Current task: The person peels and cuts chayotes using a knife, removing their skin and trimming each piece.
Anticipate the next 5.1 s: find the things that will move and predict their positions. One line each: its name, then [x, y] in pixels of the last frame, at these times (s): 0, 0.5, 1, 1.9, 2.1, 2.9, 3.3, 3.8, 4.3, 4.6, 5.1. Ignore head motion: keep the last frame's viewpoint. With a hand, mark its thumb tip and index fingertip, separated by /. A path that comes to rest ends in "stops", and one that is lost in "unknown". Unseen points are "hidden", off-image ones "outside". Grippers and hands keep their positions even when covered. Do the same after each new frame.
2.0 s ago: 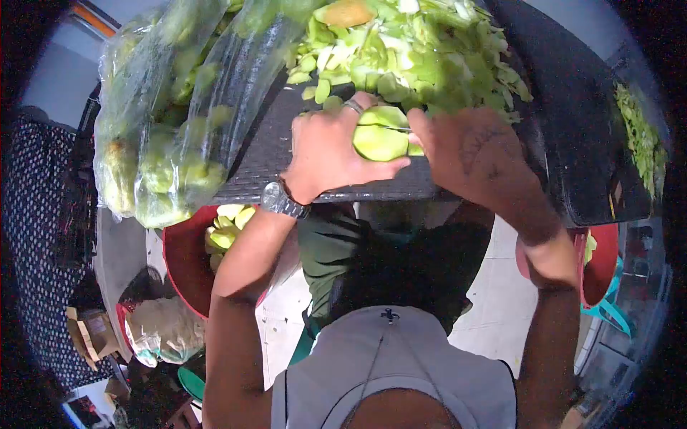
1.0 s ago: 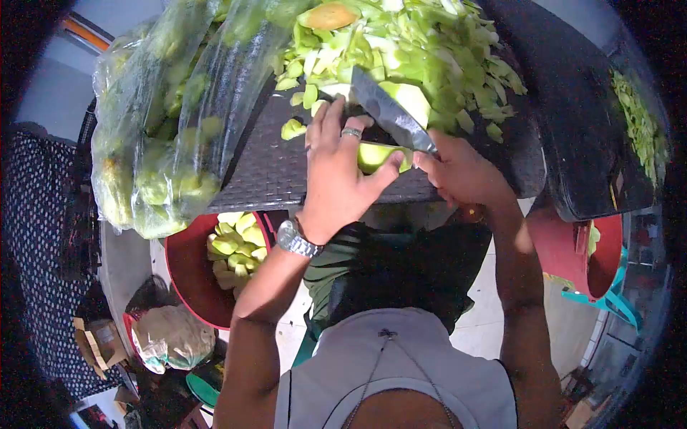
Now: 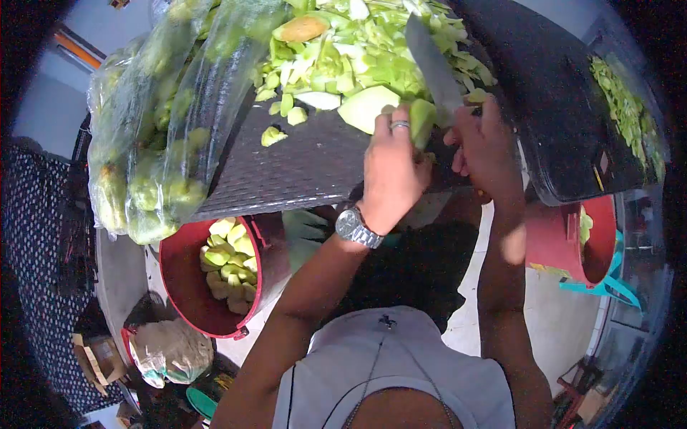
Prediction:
large knife with red handle: [443, 86] [501, 29] [427, 58] [319, 165] [315, 167] [393, 62] [372, 140] [379, 164] [391, 169] [392, 168] [392, 155]
peeled pale green chayote half: [419, 123] [402, 111] [315, 118] [338, 131] [340, 133] [288, 120] [295, 125] [309, 130] [315, 129] [327, 140] [359, 163]
left hand: [417, 155]/[403, 107] [406, 122]/[393, 106] [270, 106]/[314, 84] [308, 123]/[337, 105] [310, 126]/[339, 108] [245, 108]/[273, 88] [253, 101]/[290, 85] [276, 99]/[308, 87] [284, 93]/[320, 86] [296, 97]/[335, 95] [328, 122]/[369, 117]
right hand: [457, 114]/[463, 107] [496, 47]/[475, 70] [421, 82]/[422, 89] [346, 205]/[386, 131] [343, 201]/[380, 130] [407, 62]/[409, 92] [385, 163]/[382, 167] [401, 201]/[405, 200] [417, 210]/[424, 214] [413, 205]/[416, 208] [396, 199]/[391, 194]

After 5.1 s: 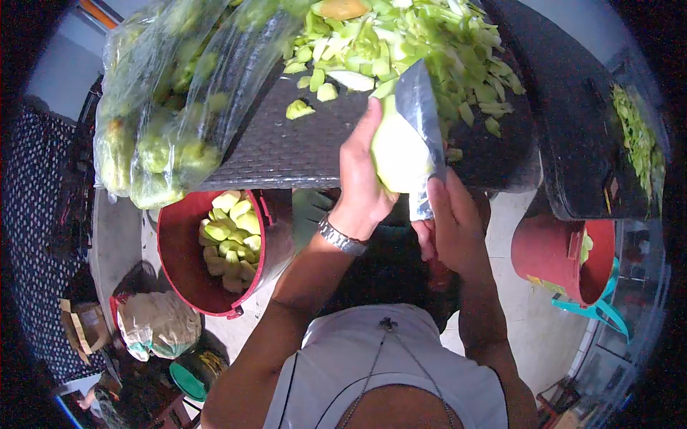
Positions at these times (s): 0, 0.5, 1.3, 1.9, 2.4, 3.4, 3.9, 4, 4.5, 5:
large knife with red handle: [427, 145] [443, 122] [375, 166] [375, 138] [354, 107] [346, 130] [386, 102] [392, 123] [400, 141] [403, 140]
peeled pale green chayote half: [397, 147] [362, 127] [362, 116] [375, 138] [328, 104] [358, 125] [337, 109] [331, 107] [337, 103] [366, 108]
left hand: [371, 100]/[412, 103] [307, 101]/[359, 88] [308, 97]/[362, 82] [335, 120]/[365, 102] [285, 87]/[325, 66] [307, 115]/[341, 90] [303, 82]/[327, 73] [299, 82]/[322, 74] [314, 72]/[338, 68] [347, 75]/[373, 75]
right hand: [427, 189]/[420, 184] [435, 174]/[432, 165] [406, 204]/[414, 190] [405, 180]/[415, 177] [379, 154]/[390, 139] [376, 166]/[396, 145] [409, 124]/[400, 151] [412, 154]/[413, 159] [422, 174]/[427, 173] [403, 188]/[411, 171]

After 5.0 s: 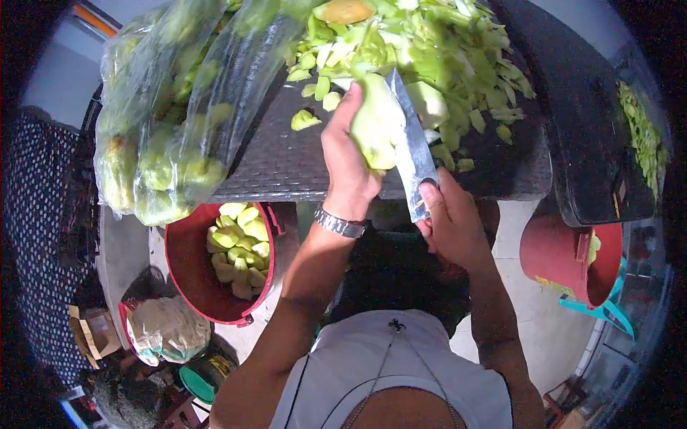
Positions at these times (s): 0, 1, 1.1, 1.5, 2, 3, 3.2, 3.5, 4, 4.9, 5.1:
large knife with red handle: [413, 152] [379, 137] [372, 152] [378, 155] [398, 130] [398, 84] [399, 124] [410, 146] [409, 136] [363, 144] [367, 146]
peeled pale green chayote half: [375, 122] [357, 108] [356, 109] [366, 118] [381, 119] [340, 91] [337, 97] [345, 105] [370, 124] [336, 99] [341, 102]
left hand: [355, 87]/[382, 86] [310, 89]/[357, 71] [304, 87]/[355, 72] [315, 100]/[364, 82] [363, 92]/[376, 79] [319, 62]/[348, 56] [318, 71]/[337, 60] [335, 85]/[349, 62] [366, 81]/[387, 76] [287, 83]/[323, 64] [293, 84]/[324, 67]
right hand: [414, 203]/[422, 184] [415, 199]/[411, 154] [414, 213]/[408, 171] [416, 212]/[408, 173] [419, 158]/[422, 114] [422, 112]/[417, 122] [430, 163]/[419, 166] [437, 182]/[430, 193] [427, 169]/[417, 189] [411, 196]/[396, 161] [414, 195]/[399, 162]

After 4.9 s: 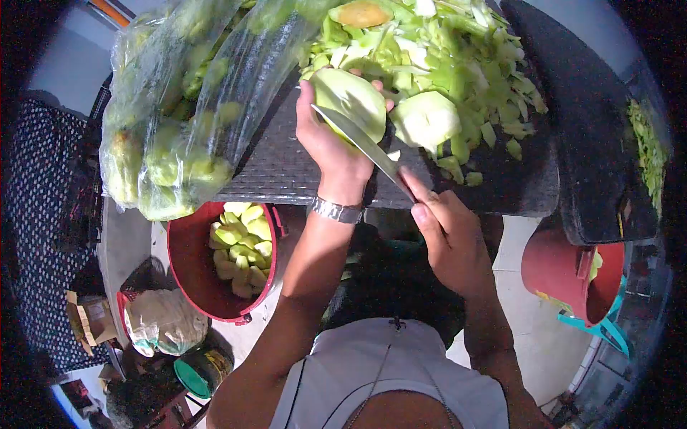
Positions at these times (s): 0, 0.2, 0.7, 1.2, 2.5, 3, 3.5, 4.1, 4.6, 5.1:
large knife with red handle: [374, 153] [378, 155] [396, 135] [378, 155] [385, 134] [459, 98] [378, 88] [402, 142] [408, 158] [408, 164]
peeled pale green chayote half: [349, 105] [354, 109] [340, 110] [330, 110] [347, 110] [335, 116] [347, 122] [339, 122] [351, 124] [361, 133]
left hand: [299, 86]/[337, 68] [306, 88]/[338, 72] [335, 88]/[325, 77] [285, 84]/[323, 70] [364, 88]/[348, 78] [311, 98]/[346, 83] [327, 103]/[347, 84] [316, 96]/[329, 77] [330, 101]/[339, 74] [343, 110]/[354, 88]
right hand: [419, 209]/[406, 173] [422, 208]/[409, 173] [437, 170]/[425, 166] [424, 195]/[431, 204] [405, 179]/[407, 169] [459, 153]/[466, 152] [372, 142]/[391, 132] [428, 176]/[426, 183] [429, 195]/[428, 204] [417, 208]/[416, 212]

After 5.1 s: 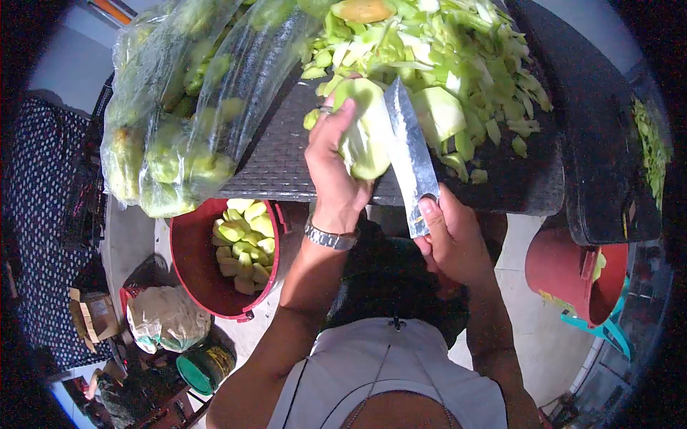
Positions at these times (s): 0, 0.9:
large knife with red handle: [412, 161] [412, 114]
peeled pale green chayote half: [364, 129] [347, 122]
left hand: [346, 105]/[357, 83] [318, 91]/[350, 84]
right hand: [421, 205]/[419, 209] [429, 136]/[415, 150]

